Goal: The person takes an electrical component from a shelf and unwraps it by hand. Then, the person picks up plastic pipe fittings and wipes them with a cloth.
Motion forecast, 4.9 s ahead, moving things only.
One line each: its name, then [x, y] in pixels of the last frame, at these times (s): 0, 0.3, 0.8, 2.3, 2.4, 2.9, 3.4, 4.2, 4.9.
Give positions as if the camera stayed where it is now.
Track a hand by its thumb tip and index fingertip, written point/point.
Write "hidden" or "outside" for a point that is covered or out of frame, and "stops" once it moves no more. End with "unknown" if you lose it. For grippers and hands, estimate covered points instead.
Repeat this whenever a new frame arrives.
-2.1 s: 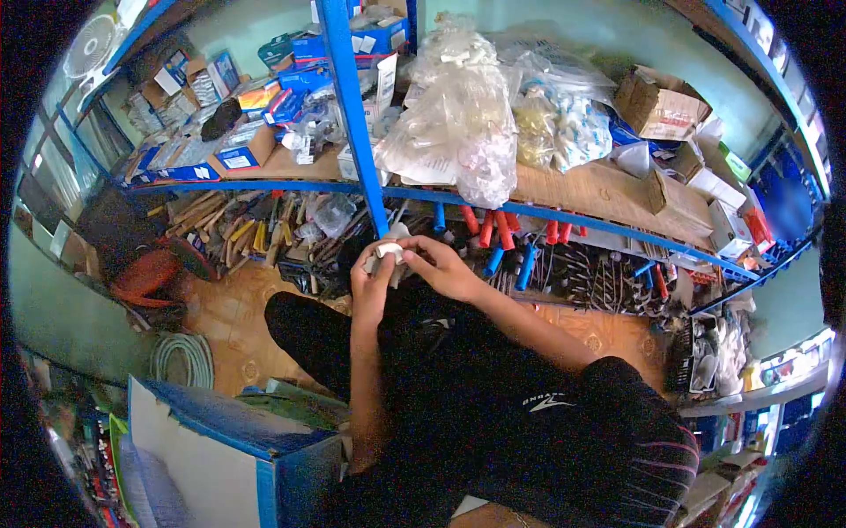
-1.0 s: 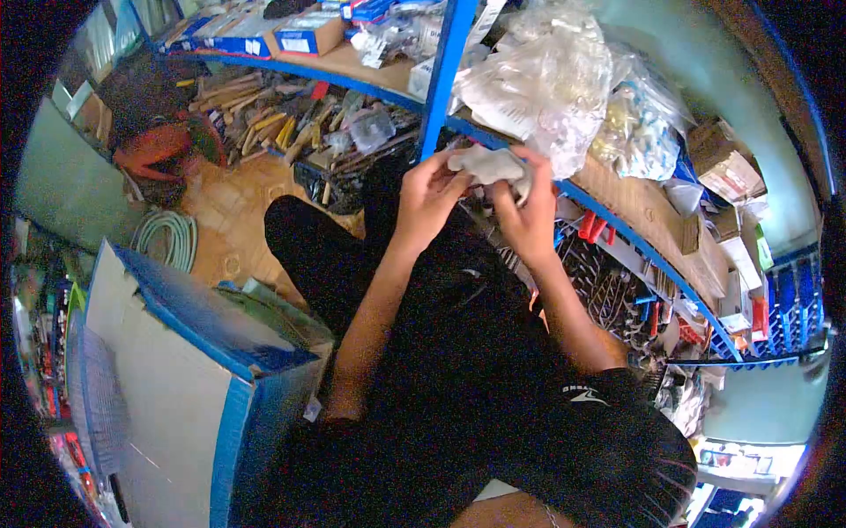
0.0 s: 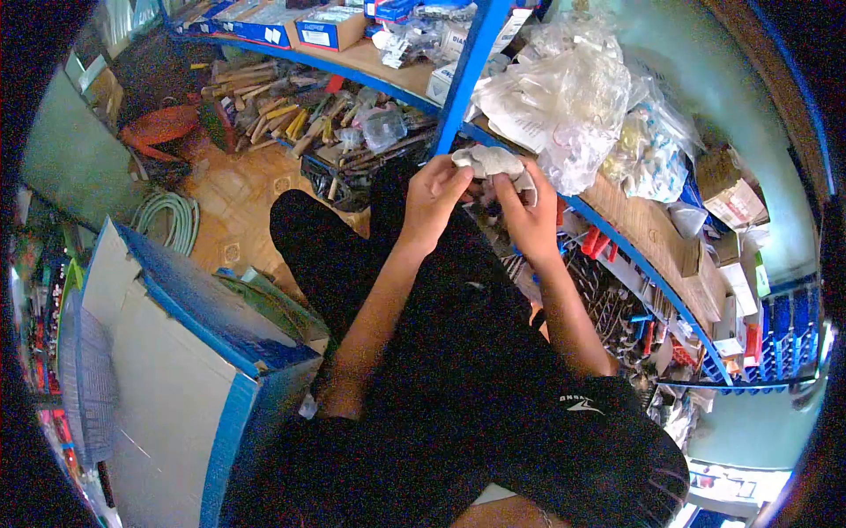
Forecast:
grey-pink wiping cloth: [497, 165] [489, 158] [428, 165] [411, 153] [418, 139] [460, 157] [498, 184] [471, 138] [492, 125]
white plastic pipe elbow: [463, 158] [455, 165] hidden [442, 185] [445, 185] [466, 189] [468, 202] [471, 221] [501, 158]
left hand: [468, 169]/[470, 162] [461, 178]/[461, 166] [421, 174]/[419, 165] [422, 139]/[428, 151] [423, 132]/[430, 125] [459, 177]/[463, 159] [488, 191]/[496, 182] [471, 147]/[471, 139] [493, 132]/[487, 123]
right hand: [499, 175]/[500, 161] [487, 164]/[480, 160] [436, 179]/[435, 174] [432, 193]/[432, 179] [433, 176]/[433, 159] [463, 176]/[455, 179] [496, 196]/[487, 192] [471, 209]/[460, 218] [510, 151]/[495, 155]

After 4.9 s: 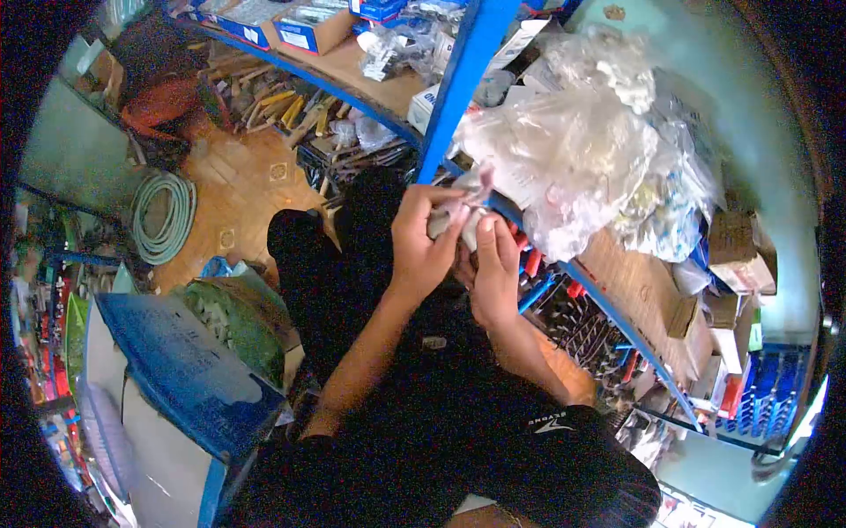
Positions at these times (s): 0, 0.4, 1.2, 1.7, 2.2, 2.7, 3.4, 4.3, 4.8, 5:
grey-pink wiping cloth: [461, 201] [461, 241] [439, 224] [420, 209] [408, 208] [411, 186] [504, 98] [505, 136] [458, 169] [467, 192]
white plastic pipe elbow: [472, 231] [551, 234] [678, 244] hidden hidden hidden hidden hidden hidden hidden
white plastic pipe elbow: hidden hidden hidden hidden hidden [724, 223] [530, 137] [493, 148] [472, 155] [461, 153]
left hand: [461, 210]/[455, 198] [460, 257]/[459, 243] [435, 227]/[431, 218] [419, 211]/[413, 208] [404, 208]/[403, 205] [408, 187]/[406, 180] [506, 140]/[511, 106] [497, 181]/[519, 154] [453, 151]/[443, 116] [458, 144]/[474, 148]
right hand: [483, 225]/[467, 224] [465, 229]/[448, 227] [674, 255]/[672, 251] [694, 223]/[704, 224] [691, 218]/[694, 217] [720, 232]/[716, 232] [535, 148]/[532, 145] [510, 181]/[502, 169] [478, 172]/[480, 153] [465, 184]/[474, 152]

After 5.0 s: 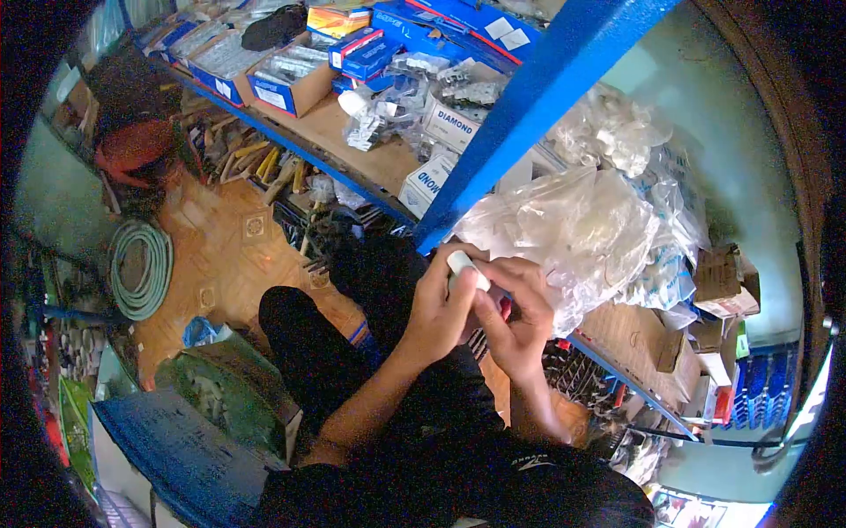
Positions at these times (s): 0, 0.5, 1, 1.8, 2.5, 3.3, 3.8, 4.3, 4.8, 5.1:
grey-pink wiping cloth: [476, 314] [469, 307] [474, 288] hidden hidden hidden hidden [502, 363] [503, 353] [478, 344]
white plastic pipe elbow: [467, 269] [457, 269] [461, 258] hidden hidden hidden hidden hidden [589, 343] hidden
left hand: [467, 268]/[478, 258] [445, 254]/[464, 264] [468, 276]/[469, 261] [348, 317]/[340, 311] [359, 293]/[351, 291] [373, 294]/[366, 296] [336, 301]/[333, 302] [520, 372]/[518, 315] [510, 361]/[526, 341] [489, 345]/[498, 345]
right hand: [472, 299]/[480, 268] [482, 302]/[484, 276] [494, 299]/[497, 276] [630, 334]/[650, 321] [613, 331]/[636, 308] [613, 326]/[635, 305] [652, 332]/[653, 325] [514, 367]/[512, 339] [606, 329]/[598, 330] [687, 267]/[694, 271]

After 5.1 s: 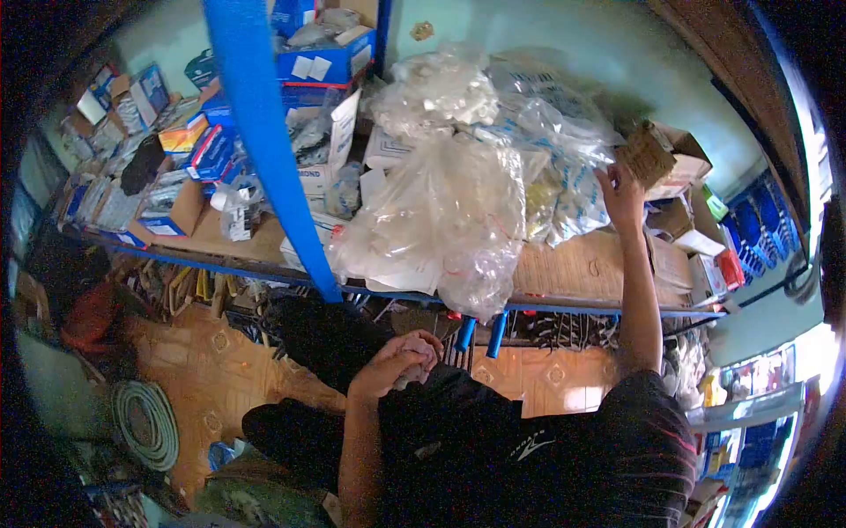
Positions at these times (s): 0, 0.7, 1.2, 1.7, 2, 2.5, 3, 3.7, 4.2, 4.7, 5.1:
grey-pink wiping cloth: [415, 359] [404, 365] [403, 357] [399, 328] [379, 320] [405, 329] [360, 326] [363, 328] [389, 312] [394, 306] [399, 293]
white plastic pipe elbow: hidden hidden hidden [572, 223] [413, 299] [407, 306] [401, 312] [393, 294] [371, 305] [366, 306] [362, 299]
left hand: [424, 356]/[437, 350] [408, 356]/[417, 347] [404, 350]/[415, 334] [402, 338]/[391, 310] [392, 324]/[367, 297] [384, 336]/[379, 301] [363, 330]/[343, 301] [376, 313]/[356, 282] [364, 309]/[381, 292] [357, 310]/[375, 289] [368, 304]/[356, 282]
right hand: [601, 171]/[611, 171] [617, 159]/[621, 164] [589, 177]/[585, 168] [598, 225]/[589, 232] [419, 316]/[427, 283] [410, 316]/[404, 294] [405, 321]/[396, 299] [406, 317]/[404, 291] [390, 341]/[384, 294] [401, 321]/[385, 275] [404, 297]/[394, 257]

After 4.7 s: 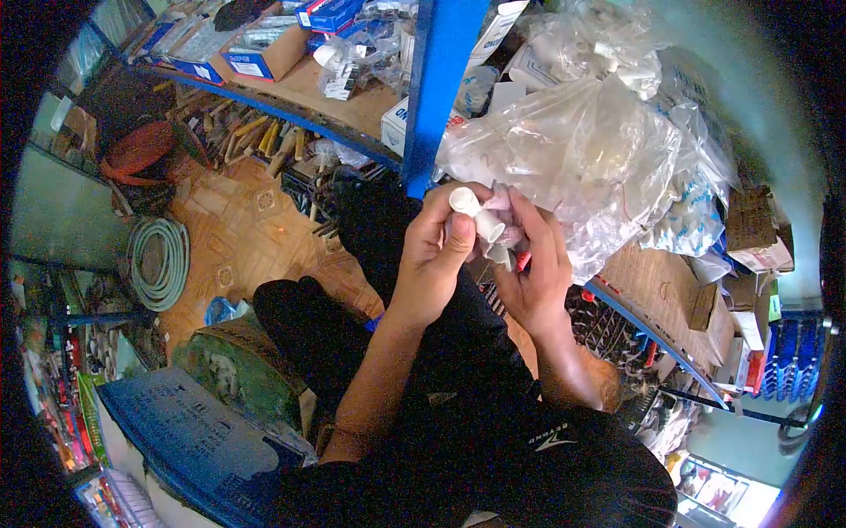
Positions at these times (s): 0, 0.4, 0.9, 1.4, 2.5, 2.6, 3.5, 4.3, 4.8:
grey-pink wiping cloth: [501, 227] [516, 216] [472, 242] [473, 257] [515, 241] [498, 254] [563, 268] [526, 274] [517, 272]
white plastic pipe elbow: [475, 213] [470, 204] [445, 205] [435, 202] [445, 220] [436, 207] hidden hidden hidden
left hand: [467, 213]/[488, 200] [475, 212]/[469, 182] [453, 205]/[436, 185] [430, 201]/[446, 183] [439, 223]/[441, 197] [432, 211]/[435, 190] [524, 276]/[507, 211] [527, 273]/[520, 253] [530, 287]/[528, 260]
right hand: [496, 248]/[513, 189] [518, 223]/[529, 174] [477, 250]/[473, 208] [494, 265]/[470, 234] [522, 263]/[512, 220] [508, 277]/[499, 236] [572, 282]/[576, 243] [550, 329]/[565, 294] [537, 312]/[566, 273]

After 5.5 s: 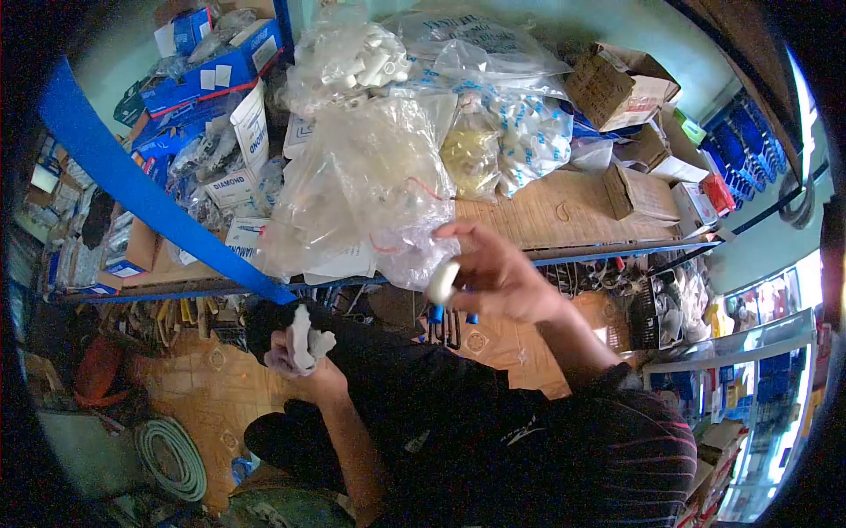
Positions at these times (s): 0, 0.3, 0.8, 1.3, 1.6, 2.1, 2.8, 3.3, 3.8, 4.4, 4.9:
grey-pink wiping cloth: [301, 343] [308, 340] [301, 326] [288, 321] [291, 324] [318, 309] [282, 309] [251, 316] [279, 322] [259, 322] [294, 302]
white plastic pipe elbow: [443, 281] [563, 120] hidden hidden hidden hidden hidden hidden hidden hidden hidden
white plastic pipe elbow: hidden hidden hidden hidden hidden [443, 278] hidden hidden hidden hidden [312, 315]
left hand: [310, 331]/[292, 339] [310, 327]/[295, 340] [316, 317]/[296, 316] [308, 318]/[287, 305] [265, 351]/[276, 311] [283, 321]/[289, 303] [292, 336]/[267, 316] [260, 342]/[238, 321] [277, 335]/[255, 322] [251, 336]/[228, 327] [299, 323]/[285, 306]
right hand: [454, 307]/[435, 237] [561, 136]/[572, 103] [549, 120]/[544, 108] [529, 112]/[520, 101] [548, 101]/[555, 102] [449, 279]/[444, 251] [302, 322]/[287, 300] [289, 328]/[273, 317] [290, 300]/[273, 307] [294, 336]/[279, 327] [316, 329]/[308, 308]

